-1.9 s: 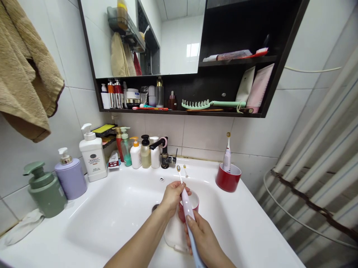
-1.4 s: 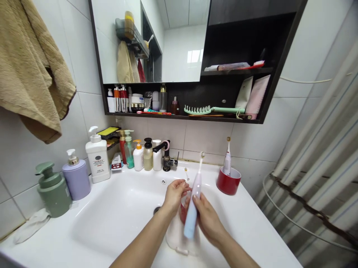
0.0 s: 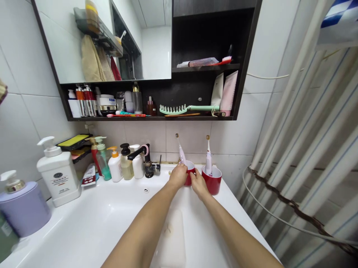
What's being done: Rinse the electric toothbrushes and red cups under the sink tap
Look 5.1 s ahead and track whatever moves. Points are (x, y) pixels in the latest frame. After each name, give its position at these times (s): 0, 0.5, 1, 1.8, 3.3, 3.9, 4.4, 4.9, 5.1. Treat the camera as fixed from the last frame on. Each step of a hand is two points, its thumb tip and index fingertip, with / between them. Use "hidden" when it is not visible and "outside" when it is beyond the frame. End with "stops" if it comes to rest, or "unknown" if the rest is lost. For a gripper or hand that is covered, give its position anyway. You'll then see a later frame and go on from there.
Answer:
cartoon-print pink electric toothbrush: (209, 162) (209, 162) (209, 162) (196, 200) (162, 232) (161, 234) (156, 243) (165, 224) (166, 221)
red cup with gold ornament: (211, 180) (211, 180) (211, 180) (190, 218) (176, 213) stops
toothbrush head with yellow bristles: (208, 142) (208, 142) (208, 142) (207, 169) (148, 179) (148, 181) (146, 182) (162, 176) (167, 174)
left hand: (186, 174)/(189, 171) (179, 175)/(160, 145) (159, 175)/(175, 204) (187, 197)/(184, 185) (154, 190)/(156, 191) (153, 190)/(153, 192) (152, 190)/(152, 192) unknown
right hand: (191, 172)/(193, 168) (192, 173)/(208, 146) (189, 180)/(190, 204) (189, 223)/(189, 222) (161, 235)/(160, 234) (160, 237)/(161, 245) (159, 243)/(159, 252) (164, 232)/(163, 237) (165, 232)/(164, 238)

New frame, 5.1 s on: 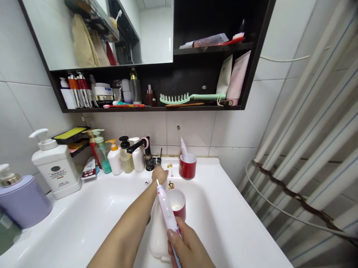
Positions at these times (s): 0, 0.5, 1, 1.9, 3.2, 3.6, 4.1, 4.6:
cartoon-print pink electric toothbrush: (168, 217) (172, 216) (164, 230) (168, 228) (168, 235) (176, 184) (174, 192) (215, 171)
red cup with gold ornament: (177, 205) (177, 205) (177, 205) (177, 205) (177, 205) (177, 205) (179, 217) (215, 196)
toothbrush head with yellow bristles: (172, 170) (169, 169) (151, 175) (154, 177) (160, 184) (184, 140) (174, 159) (214, 141)
left hand: (169, 172)/(164, 171) (170, 172)/(167, 172) (154, 183)/(153, 184) (161, 184)/(162, 189) (163, 184)/(164, 190) (166, 194)/(166, 192) (173, 220)/(179, 219) (214, 198)/(220, 200)
right hand: (167, 227)/(166, 232) (170, 225)/(167, 221) (163, 234)/(163, 236) (166, 231)/(166, 231) (165, 228)/(165, 236) (174, 183)/(173, 180) (174, 191)/(172, 194) (211, 171)/(208, 173)

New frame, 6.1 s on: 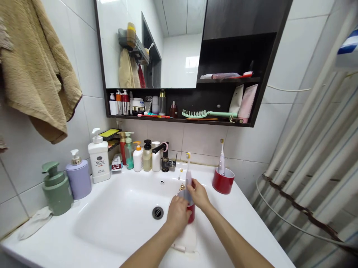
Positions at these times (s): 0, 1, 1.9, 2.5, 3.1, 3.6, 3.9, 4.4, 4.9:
pink and blue electric toothbrush: (189, 185) (186, 213) (184, 214) (185, 215) (191, 211) (196, 200) (196, 203) (185, 218) (185, 217)
red cup with gold ornament: (189, 210) (188, 202) stops
toothbrush head with gray bristles: (189, 160) (173, 176) (171, 176) (171, 176) (176, 169) (182, 172) (185, 173) stops
toothbrush head with yellow bristles: (181, 173) (181, 173) (181, 173) (181, 173) (181, 173) (181, 172) (182, 171) (170, 176) (172, 176)
left hand: (188, 208)/(191, 206) (177, 183)/(178, 184) (175, 183)/(176, 183) (175, 183)/(176, 183) (177, 174)/(178, 175) (185, 173)/(185, 173) (180, 176)/(181, 175) (175, 181)/(174, 183) (178, 182)/(177, 185)
right hand: (188, 183)/(186, 180) (184, 212)/(181, 213) (182, 211)/(180, 216) (182, 211)/(181, 219) (188, 208)/(186, 215) (193, 204)/(187, 210) (192, 205)/(187, 206) (183, 218)/(179, 217) (182, 215)/(180, 215)

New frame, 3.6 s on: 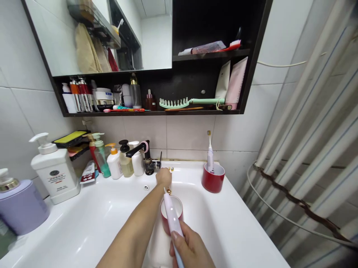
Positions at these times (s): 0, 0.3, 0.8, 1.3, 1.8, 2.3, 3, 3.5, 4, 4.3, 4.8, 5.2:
pink and blue electric toothbrush: (174, 226) (175, 228) (162, 251) (162, 251) (165, 248) (165, 251) (165, 254) (169, 195) (184, 166) (185, 155) (192, 156) (192, 156)
red cup with gold ornament: (171, 214) (171, 214) (171, 214) (171, 214) (171, 214) (171, 214) (171, 214) (173, 226) (188, 191) (190, 173) (188, 172) (187, 172)
toothbrush head with yellow bristles: (165, 174) (166, 173) (147, 186) (148, 187) (150, 186) (151, 188) (149, 184) (167, 161) (184, 142) (185, 135) (198, 137) (198, 137)
left hand: (170, 175)/(171, 175) (165, 179)/(165, 179) (153, 193)/(152, 196) (156, 194)/(156, 197) (157, 194)/(159, 199) (160, 196)/(161, 199) (158, 193)/(161, 196) (167, 231)/(173, 226) (183, 189)/(184, 186) (187, 172)/(189, 172) (184, 171)/(182, 157) (187, 185)/(163, 146)
right hand: (172, 228)/(168, 234) (172, 228)/(168, 227) (160, 250)/(157, 245) (159, 246)/(158, 242) (160, 241)/(158, 242) (161, 240)/(160, 250) (163, 231)/(161, 243) (168, 194)/(167, 195) (184, 170)/(185, 168) (192, 167)/(193, 164) (194, 172)/(199, 160) (190, 183)/(204, 147)

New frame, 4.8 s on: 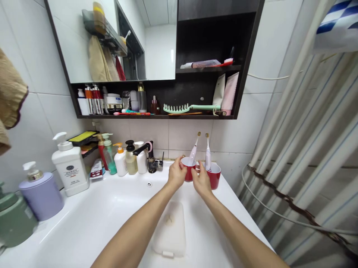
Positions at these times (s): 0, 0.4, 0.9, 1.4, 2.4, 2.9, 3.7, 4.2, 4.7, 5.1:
cartoon-print pink electric toothbrush: (208, 159) (208, 159) (208, 159) (213, 178) (161, 197) (169, 203) (185, 229) (188, 231) (188, 234) (172, 234)
red cup with gold ornament: (213, 176) (213, 176) (203, 181) (206, 197) (165, 224) (164, 217) stops
toothbrush head with yellow bristles: (207, 139) (207, 139) (207, 139) (221, 149) (167, 166) (189, 176) (201, 176) (199, 179) (198, 180) (192, 178)
left hand: (185, 168)/(183, 156) (188, 172)/(169, 144) (169, 172)/(178, 196) (177, 203)/(177, 209) (161, 197)/(162, 187) (166, 196)/(169, 192) (187, 216)/(190, 226) (189, 220)/(194, 230) (187, 221)/(193, 234) (175, 215)/(181, 231)
right hand: (193, 169)/(198, 159) (190, 171)/(201, 146) (200, 165)/(201, 175) (203, 193)/(206, 196) (167, 219)/(167, 212) (175, 194)/(174, 189) (196, 187)/(192, 189) (196, 187)/(193, 191) (197, 188)/(193, 193) (189, 181)/(186, 185)

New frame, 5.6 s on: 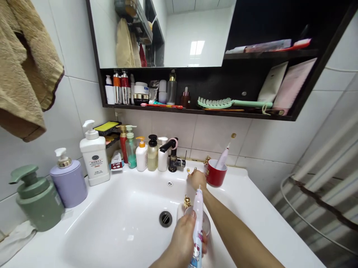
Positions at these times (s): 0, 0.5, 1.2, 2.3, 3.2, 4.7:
cartoon-print pink electric toothbrush: (197, 227) (198, 224) (227, 256) (228, 254) (225, 254) (219, 214)
toothbrush head with gray bristles: (188, 173) (201, 180) (233, 195) (230, 191) (226, 189) (207, 178)
toothbrush head with yellow bristles: (195, 170) (189, 176) stops
left hand: (193, 206)/(201, 219) (193, 209)/(202, 225) (225, 249)/(227, 261) (239, 267)/(234, 261) (237, 264)/(232, 259) unknown
right hand: (190, 172)/(190, 171) (193, 173)/(195, 172) (233, 201)/(234, 205) (235, 202)/(233, 212) (231, 204)/(229, 218) (219, 209)/(212, 195)

